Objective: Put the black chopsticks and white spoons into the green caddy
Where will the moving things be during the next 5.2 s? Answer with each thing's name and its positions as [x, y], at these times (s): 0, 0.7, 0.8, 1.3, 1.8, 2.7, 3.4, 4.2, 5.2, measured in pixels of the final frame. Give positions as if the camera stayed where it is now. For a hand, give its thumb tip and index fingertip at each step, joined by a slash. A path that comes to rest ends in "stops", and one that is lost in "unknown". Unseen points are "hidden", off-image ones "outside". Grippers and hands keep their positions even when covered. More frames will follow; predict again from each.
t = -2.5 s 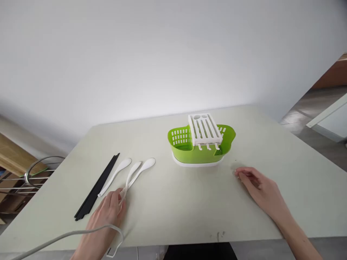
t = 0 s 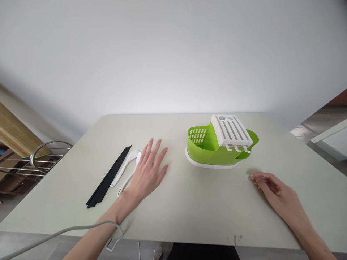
green caddy with white rack: [221, 144] [218, 140] [209, 137] [150, 123] [140, 122] [138, 120] stops
left hand: [166, 165]/[170, 148] [228, 142]/[226, 130] [221, 138]/[218, 125] [152, 117]/[148, 108] [143, 119]/[141, 106] [194, 154]/[184, 154] [191, 156]/[184, 155] stops

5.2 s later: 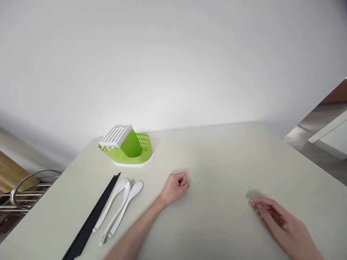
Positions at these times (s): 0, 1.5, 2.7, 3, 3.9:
left hand: [186, 186]/[179, 185] [186, 185]/[179, 185] [187, 186]/[180, 186] [180, 177]/[182, 176] [165, 167]/[161, 156]

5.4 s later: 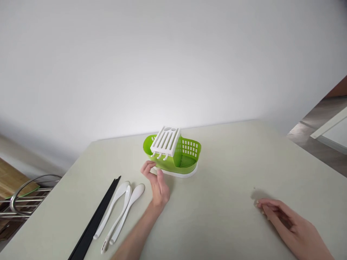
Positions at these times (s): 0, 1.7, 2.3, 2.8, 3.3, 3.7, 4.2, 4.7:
green caddy with white rack: [172, 154] [203, 165] [205, 167] [204, 166] [197, 156] stops
left hand: [157, 171]/[156, 165] [167, 161]/[175, 157] [168, 164]/[177, 159] [190, 187]/[178, 159] [188, 175]/[172, 155] [185, 172]/[173, 151] [147, 196]/[143, 173] [143, 205]/[142, 182]
right hand: [264, 209]/[260, 205] [262, 208]/[259, 204] [260, 206]/[256, 203] [258, 203]/[254, 202] [264, 207]/[259, 204] [263, 207]/[258, 204] [264, 209]/[259, 205] [265, 210]/[260, 205]

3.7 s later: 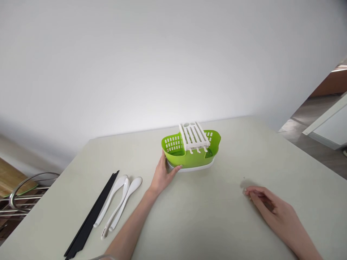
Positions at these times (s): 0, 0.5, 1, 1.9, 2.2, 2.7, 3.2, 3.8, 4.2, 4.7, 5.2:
white spoon with printed handle: [119, 206] hidden hidden hidden hidden [208, 210] [233, 226] [229, 216] stops
plain white spoon: [111, 197] hidden hidden hidden hidden [197, 197] [205, 198] [215, 199] stops
plain white spoon: [126, 199] [126, 199] [130, 200] [143, 196] [162, 198] [217, 198] [235, 205] stops
bundle of black chopsticks: [94, 215] [94, 215] [94, 215] [94, 215] [94, 215] [94, 215] [94, 215] [94, 215] [107, 218] [177, 225] [179, 226]
left hand: [180, 165]/[169, 146] [144, 188]/[140, 166] [140, 197]/[139, 175] [148, 194]/[150, 177] [166, 197]/[170, 181] [214, 194]/[220, 181] [228, 194]/[227, 177] [119, 187]/[118, 170] [126, 191]/[128, 174] [186, 194]/[180, 174] [190, 195]/[185, 174]

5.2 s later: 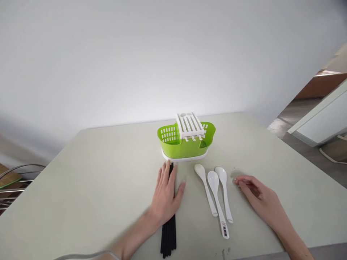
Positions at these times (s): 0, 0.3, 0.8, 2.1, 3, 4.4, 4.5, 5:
pair of black chopsticks: hidden hidden hidden [166, 209] [165, 210] [162, 207] [164, 207] [156, 206]
left hand: [182, 184]/[178, 164] [152, 151]/[152, 148] [153, 150]/[155, 150] [165, 167]/[164, 161] [168, 171]/[167, 165] [164, 176]/[165, 167] [163, 184]/[161, 177] [159, 190]/[154, 194]

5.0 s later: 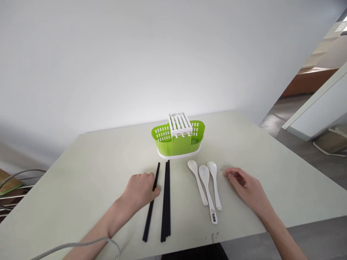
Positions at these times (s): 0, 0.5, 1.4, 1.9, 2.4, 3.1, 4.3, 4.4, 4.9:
pair of black chopsticks: [152, 201] [134, 199] [130, 189] [130, 181] [164, 168] [165, 176] [130, 155] [116, 143] [151, 122]
left hand: [155, 186]/[150, 190] [140, 185]/[138, 191] [129, 187]/[128, 192] [134, 175]/[130, 180] [162, 160]/[159, 168] [158, 170]/[161, 178] [118, 149]/[123, 158] [105, 136]/[111, 143] [149, 115]/[148, 121]
right hand: [229, 175]/[226, 175] [229, 175]/[225, 175] [229, 175]/[225, 176] [228, 176]/[225, 176] [215, 194]/[207, 191] [190, 202]/[179, 205] [223, 190]/[213, 196] [240, 180]/[230, 185] [246, 182]/[236, 185]

